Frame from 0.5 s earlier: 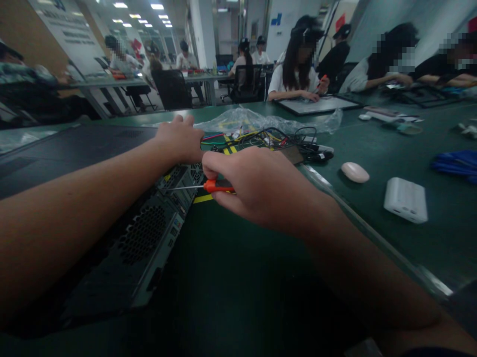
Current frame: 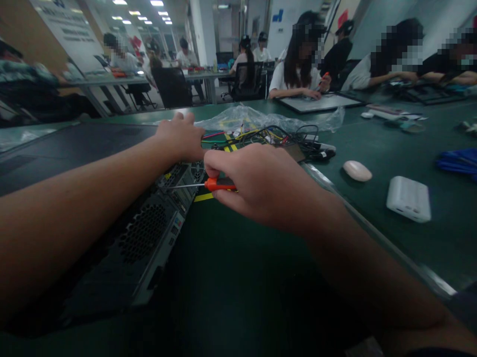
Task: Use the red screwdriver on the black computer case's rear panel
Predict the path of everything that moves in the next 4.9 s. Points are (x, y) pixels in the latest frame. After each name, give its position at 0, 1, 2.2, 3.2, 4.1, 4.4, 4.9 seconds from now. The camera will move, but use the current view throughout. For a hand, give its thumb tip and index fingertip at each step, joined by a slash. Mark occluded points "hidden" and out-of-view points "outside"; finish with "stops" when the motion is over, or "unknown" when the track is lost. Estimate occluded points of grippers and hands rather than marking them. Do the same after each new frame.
right hand: (219, 183)/(211, 174) (206, 183)/(219, 187) (218, 183)/(208, 173) (220, 177)/(208, 173) (217, 181)/(214, 177) (213, 183)/(219, 183) (220, 180)/(207, 169)

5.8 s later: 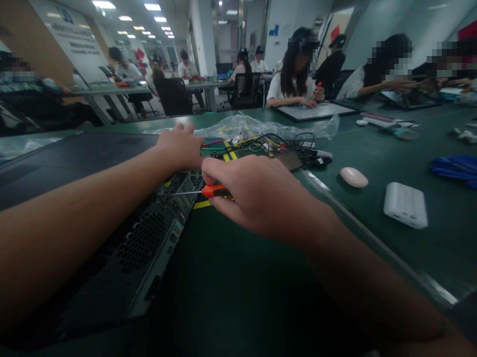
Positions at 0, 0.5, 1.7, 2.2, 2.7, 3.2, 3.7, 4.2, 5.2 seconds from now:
right hand: (217, 189)/(206, 179) (217, 188)/(207, 180) (214, 189)/(201, 182) (213, 190)/(202, 183) (215, 196)/(212, 189) (218, 192)/(212, 184) (205, 185)/(217, 190) (218, 189)/(208, 182) (218, 190)/(212, 184)

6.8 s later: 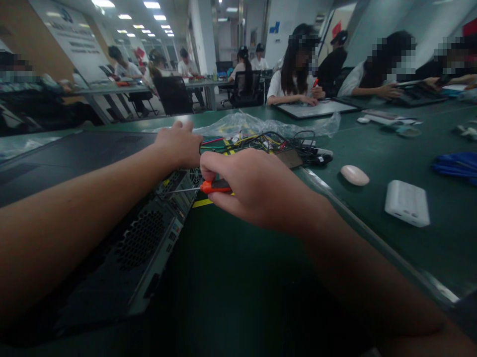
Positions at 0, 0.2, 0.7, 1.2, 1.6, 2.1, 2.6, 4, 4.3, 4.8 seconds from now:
right hand: (215, 189)/(209, 183) (215, 190)/(208, 183) (215, 188)/(209, 182) (200, 190)/(214, 191) (213, 190)/(208, 185) (213, 189)/(210, 184) (213, 191)/(209, 184) (217, 189)/(208, 183) stops

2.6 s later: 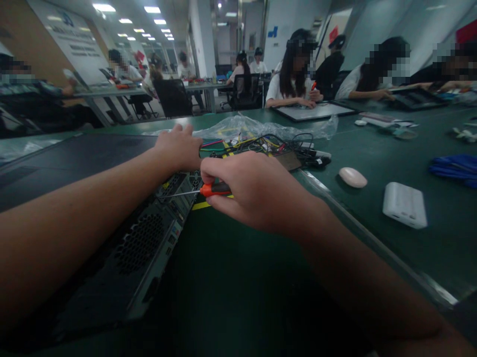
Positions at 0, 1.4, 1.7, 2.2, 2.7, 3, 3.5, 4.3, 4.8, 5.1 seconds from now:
right hand: (213, 193)/(208, 186) (217, 191)/(208, 185) (215, 190)/(208, 184) (216, 190)/(211, 186) (209, 197)/(207, 186) (215, 191)/(208, 184) (214, 191)/(210, 185) (215, 189)/(209, 181) (207, 187)/(215, 185) (207, 194)/(205, 177)

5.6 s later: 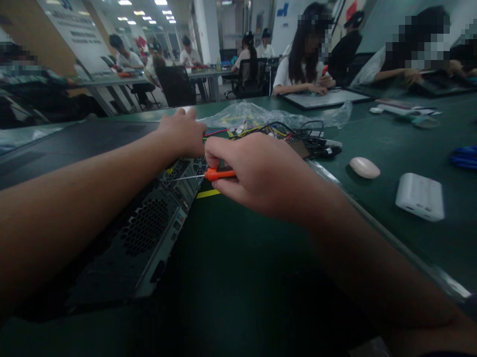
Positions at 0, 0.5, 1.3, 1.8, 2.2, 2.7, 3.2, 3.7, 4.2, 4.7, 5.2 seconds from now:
right hand: (221, 175)/(212, 167) (223, 175)/(214, 168) (224, 176)/(214, 169) (223, 176)/(215, 169) (223, 175)/(214, 168) (209, 173)/(222, 178) (219, 177)/(211, 164) (220, 177)/(212, 166) (221, 176)/(214, 169) stops

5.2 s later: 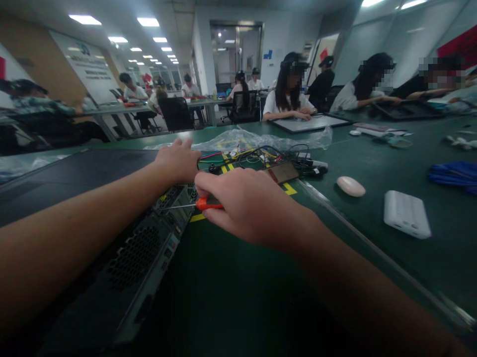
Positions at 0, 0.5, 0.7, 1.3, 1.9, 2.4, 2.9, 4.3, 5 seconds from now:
left hand: (206, 171)/(202, 161) (207, 170)/(202, 161) (208, 172)/(202, 161) (203, 168)/(200, 161) (206, 172)/(201, 160) (205, 170)/(201, 160) (204, 172)/(199, 161) (210, 168)/(199, 152) (208, 176)/(203, 161)
right hand: (210, 204)/(205, 199) (209, 202)/(209, 200) (203, 202)/(215, 209) (211, 203)/(205, 198) (204, 203)/(209, 200) (213, 207)/(204, 198) (208, 200)/(207, 199) (208, 206)/(211, 210) (204, 210)/(216, 215)

